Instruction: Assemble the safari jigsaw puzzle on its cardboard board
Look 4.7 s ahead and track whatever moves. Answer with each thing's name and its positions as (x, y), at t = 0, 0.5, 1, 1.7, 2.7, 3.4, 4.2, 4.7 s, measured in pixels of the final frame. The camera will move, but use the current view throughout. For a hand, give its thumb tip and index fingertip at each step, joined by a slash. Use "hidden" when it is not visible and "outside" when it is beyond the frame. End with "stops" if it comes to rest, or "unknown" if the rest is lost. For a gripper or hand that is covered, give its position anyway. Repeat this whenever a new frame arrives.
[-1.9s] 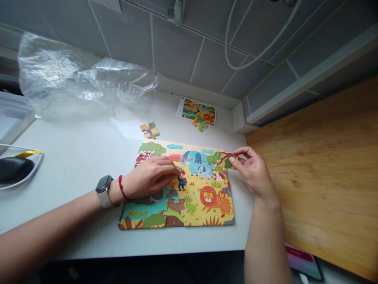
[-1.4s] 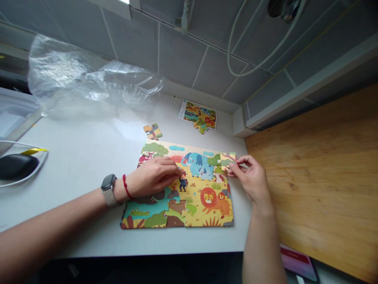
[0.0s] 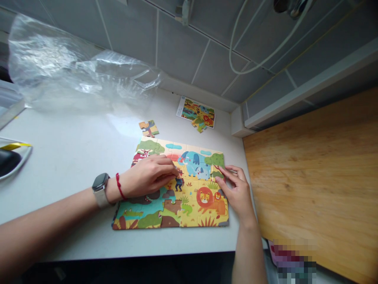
green and yellow crocodile puzzle piece: (199, 124) (199, 124) (199, 124) (200, 124) (192, 146) (183, 190) (170, 216) (169, 216)
left hand: (175, 175)/(177, 179) (175, 175)/(177, 179) (172, 170)/(176, 172) (146, 129)/(148, 121) stops
right hand: (217, 176)/(218, 167) (217, 177)/(214, 168) (218, 176)/(216, 167) (198, 133)/(202, 122) (197, 142)/(196, 137) (191, 195)/(184, 179) (176, 223)/(170, 203) (176, 223)/(169, 205)

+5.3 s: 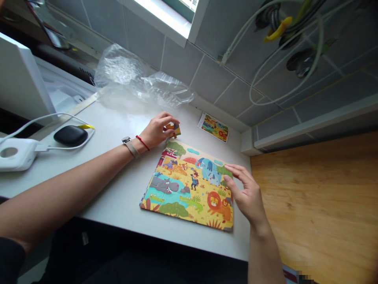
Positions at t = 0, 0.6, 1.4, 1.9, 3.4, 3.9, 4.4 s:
leopard puzzle piece: (173, 129) (186, 148) (213, 156) (208, 155) (173, 162) (170, 164) (169, 162)
left hand: (174, 130)/(178, 125) (187, 140)/(189, 140) (197, 169)/(203, 152) (191, 160)/(200, 148) (162, 158)/(173, 156) (165, 162)/(170, 158) (184, 198)/(193, 174)
right hand: (225, 176)/(222, 169) (206, 170)/(202, 168) (205, 197)/(205, 162) (213, 177)/(204, 174) (202, 179)/(196, 177) (199, 180)/(192, 176) (205, 172)/(199, 169)

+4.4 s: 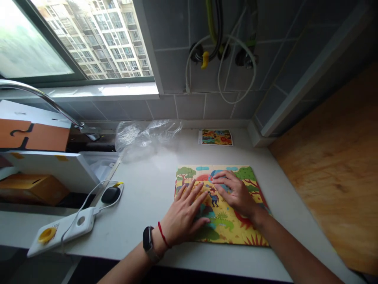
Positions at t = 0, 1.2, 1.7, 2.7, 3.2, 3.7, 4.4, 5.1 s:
tree corner puzzle piece: (247, 174) (247, 174) (247, 174) (241, 173) (226, 172) (215, 167) (218, 178) (221, 172)
safari jigsaw puzzle: (220, 204) (215, 202) (218, 205) (211, 209) (206, 212) (211, 215) (209, 217) (211, 223)
green treetop puzzle piece: (185, 172) (185, 172) (185, 172) (182, 174) (180, 172) (180, 167) (191, 176) (193, 178)
left hand: (208, 218)/(207, 191) (196, 224)/(201, 202) (197, 224)/(201, 203) (174, 201)/(181, 190) (174, 173)/(168, 165) (187, 171)/(182, 164) (196, 182)/(201, 167) (196, 184)/(199, 171)
right hand: (215, 185)/(210, 184) (243, 202)/(237, 193) (261, 175)/(249, 177) (239, 177)/(242, 177) (224, 173)/(225, 167) (218, 166)/(218, 160) (217, 182)/(219, 167) (218, 175)/(223, 172)

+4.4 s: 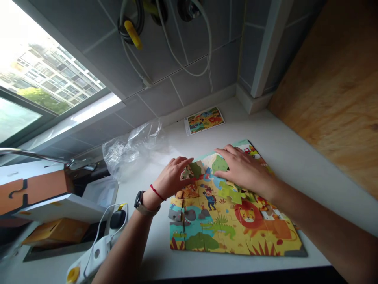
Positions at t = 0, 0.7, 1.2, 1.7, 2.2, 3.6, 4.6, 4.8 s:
tree corner puzzle piece: (219, 164) (219, 157) (219, 152) (215, 162) (217, 159) hidden hidden hidden
green treetop puzzle piece: (194, 170) (196, 171) (195, 164) (194, 157) (192, 157) hidden hidden hidden
stack of puzzle pieces: hidden hidden hidden (205, 160) (205, 159) (211, 167) (204, 162) (209, 163)
left hand: (194, 179)/(194, 161) (195, 180)/(194, 165) (197, 168)/(193, 166) (199, 161)/(199, 157) (194, 166)/(194, 158) (208, 176)/(209, 156) (212, 170)/(205, 144) (212, 170)/(205, 143)
right hand: (216, 171)/(214, 153) (212, 165)/(218, 159) (208, 162)/(211, 155) (208, 169)/(208, 163) (208, 167)/(209, 162) (207, 180)/(207, 163) (212, 161)/(198, 154) (211, 164)/(199, 155)

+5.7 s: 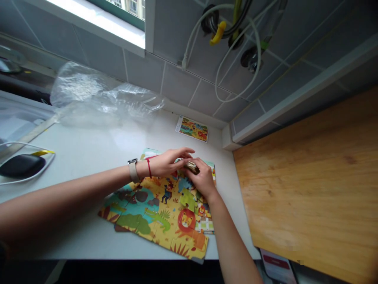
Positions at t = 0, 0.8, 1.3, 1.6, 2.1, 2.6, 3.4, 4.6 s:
stack of puzzle pieces: (190, 166) (190, 167) (189, 168) (190, 166) (189, 165) (191, 162) (190, 161) (194, 157)
left hand: (188, 160)/(196, 153) (188, 161)/(196, 159) (189, 159)/(195, 155) (187, 161)/(194, 158) (185, 159)/(193, 157) (182, 156)/(190, 156) (184, 155)/(190, 156) (175, 195)/(179, 178)
right hand: (184, 168)/(185, 163) (181, 168)/(190, 167) (178, 168)/(185, 165) (178, 170)/(185, 163) (182, 166)/(186, 165) (189, 162)/(194, 161) (187, 163)/(192, 162) (196, 158)/(201, 157)

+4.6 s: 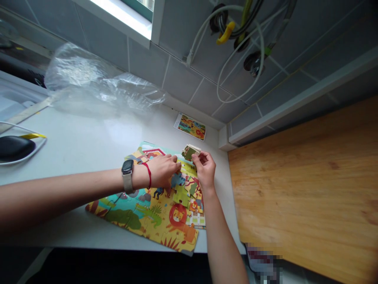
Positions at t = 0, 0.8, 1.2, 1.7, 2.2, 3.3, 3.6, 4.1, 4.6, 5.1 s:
safari jigsaw puzzle: (152, 204) (158, 188) (159, 181) (160, 180) (160, 180) (162, 187) (161, 182) (158, 180) stops
stack of puzzle pieces: (191, 153) (198, 151) (184, 160) (187, 157) (182, 159) (200, 149) (206, 149) (198, 157) (194, 157) (198, 153)
blue elephant puzzle piece: (178, 180) (181, 164) (176, 153) (182, 146) hidden hidden hidden hidden hidden hidden
green and yellow puzzle piece: (181, 195) (181, 195) hidden hidden hidden (191, 170) (191, 165) (184, 156) (182, 154) (179, 146)
left hand: (169, 189)/(175, 173) (175, 167)/(180, 161) (175, 158)/(180, 153) (182, 154)/(188, 147) (188, 149)/(194, 148) (182, 175)/(187, 174) (178, 164)/(186, 166) (173, 155)/(182, 157) (172, 155)/(181, 157) (176, 143)/(179, 144)
right hand: (193, 154)/(198, 154) (201, 153)/(205, 153) (186, 160)/(190, 158) (190, 157)/(193, 153) (183, 161)/(186, 156) (205, 152)/(205, 151) (210, 152)/(209, 152) (202, 156)/(201, 155) (197, 156)/(198, 155) (202, 153)/(203, 151)

